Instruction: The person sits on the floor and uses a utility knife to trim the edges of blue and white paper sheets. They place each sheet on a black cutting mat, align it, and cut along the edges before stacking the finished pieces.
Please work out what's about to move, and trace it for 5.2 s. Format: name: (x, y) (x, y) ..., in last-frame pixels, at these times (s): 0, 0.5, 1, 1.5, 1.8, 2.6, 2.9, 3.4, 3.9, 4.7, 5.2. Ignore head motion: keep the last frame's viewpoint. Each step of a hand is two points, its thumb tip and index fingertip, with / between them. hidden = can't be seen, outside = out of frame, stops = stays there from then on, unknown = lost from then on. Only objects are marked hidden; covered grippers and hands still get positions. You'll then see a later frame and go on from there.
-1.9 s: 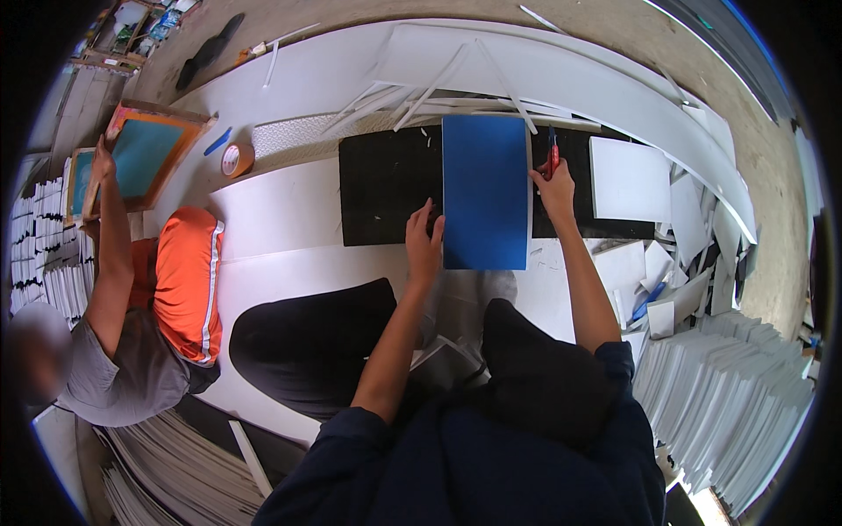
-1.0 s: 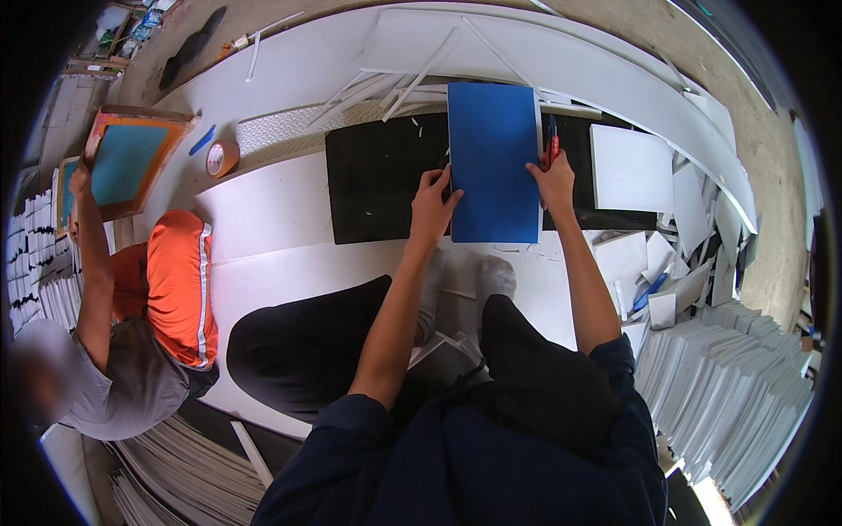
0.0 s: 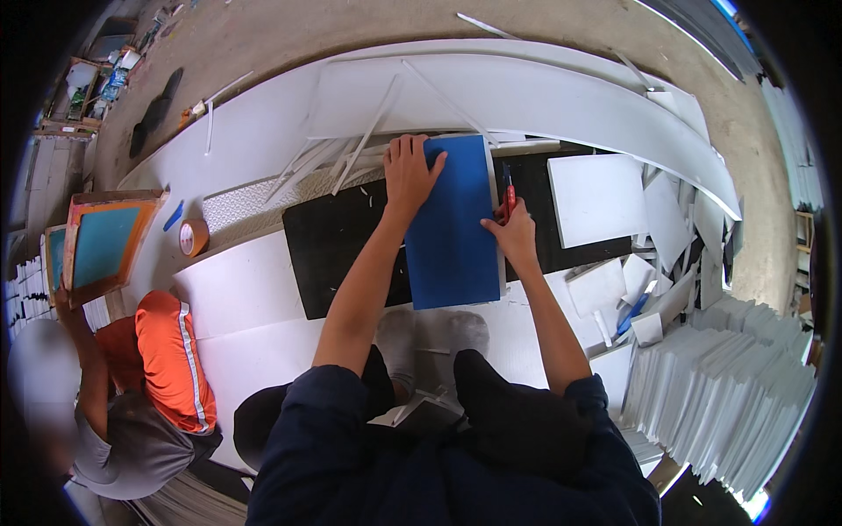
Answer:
red utility knife: (509, 195) (511, 204) (506, 196) (510, 201) (514, 206) (510, 211) (507, 213) (510, 215) (522, 199) (514, 190) (506, 187)
left hand: (443, 156)/(424, 139) (438, 171)/(416, 155) (486, 310)/(480, 259) (479, 305)/(477, 256) (478, 305)/(477, 253) (472, 265)/(447, 223) (411, 159)/(395, 146) (410, 157)/(398, 150) (390, 185)/(371, 171) (419, 218)/(401, 199) (418, 221)/(396, 201)
right hand: (484, 222)/(505, 210) (485, 233)/(507, 220) (482, 226)/(503, 212) (489, 227)/(506, 214) (499, 228)/(510, 218) (484, 235)/(507, 224) (486, 240)/(507, 229) (487, 241)/(508, 231) (500, 212)/(512, 209) (497, 203)/(508, 196) (495, 201)/(506, 194)

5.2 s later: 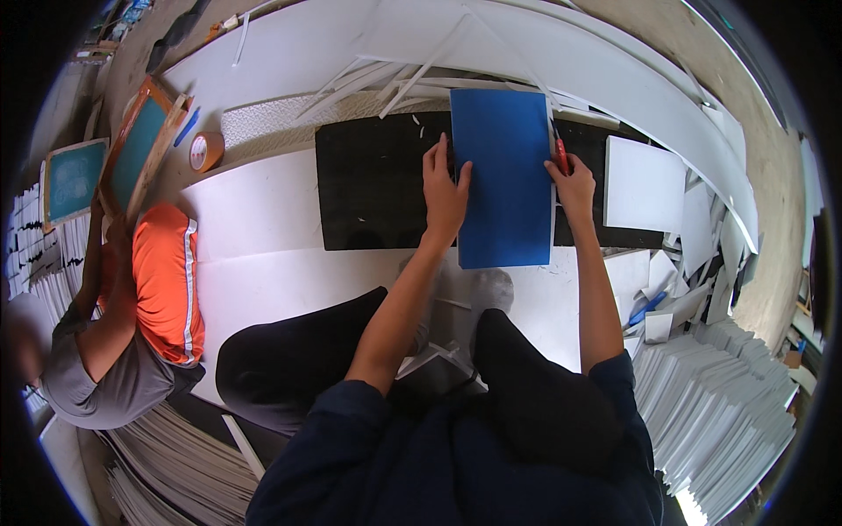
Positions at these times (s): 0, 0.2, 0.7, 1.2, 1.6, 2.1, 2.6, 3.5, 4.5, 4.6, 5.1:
red utility knife: (560, 153) (558, 152) (546, 155) (547, 153) (548, 152) (547, 156) (546, 153) (542, 152) (540, 166) (538, 167) (550, 140)
left hand: (469, 163)/(448, 138) (469, 191)/(447, 163) (473, 207)/(453, 171) (472, 206)/(453, 168) (472, 201)/(450, 164) (486, 95)/(480, 88) (510, 152)/(513, 123) (485, 264)/(501, 216) (501, 176)/(505, 135) (512, 158)/(520, 122) (518, 153)/(527, 125)
right hand: (547, 163)/(558, 159) (546, 162)/(556, 159) (540, 168)/(554, 158) (543, 170)/(556, 158) (543, 170)/(556, 158) (542, 173)/(555, 160) (540, 170)/(553, 160) (535, 167)/(550, 159) (532, 182)/(546, 172) (531, 183)/(546, 172) (548, 150)/(556, 153)

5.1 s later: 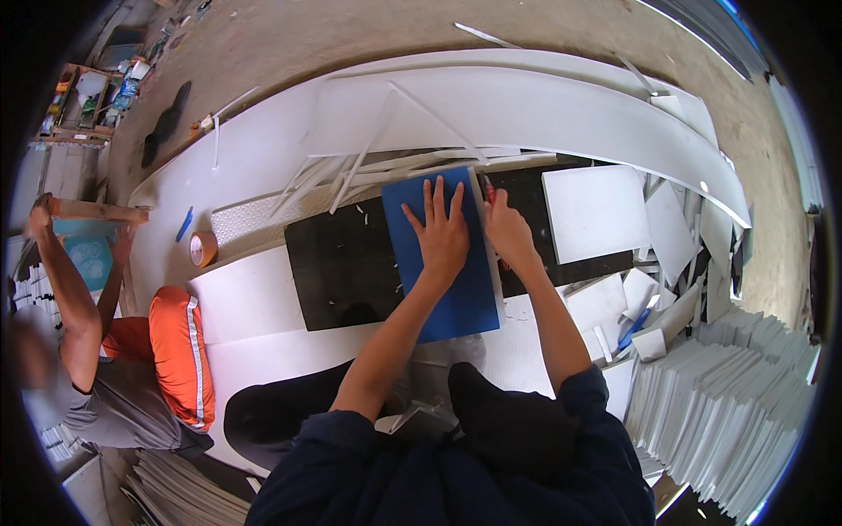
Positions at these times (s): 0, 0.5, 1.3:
red utility knife: (489, 193) (476, 187) (500, 234)
right hand: (488, 204)/(498, 204) (475, 192)/(483, 191) (500, 243)/(506, 243)

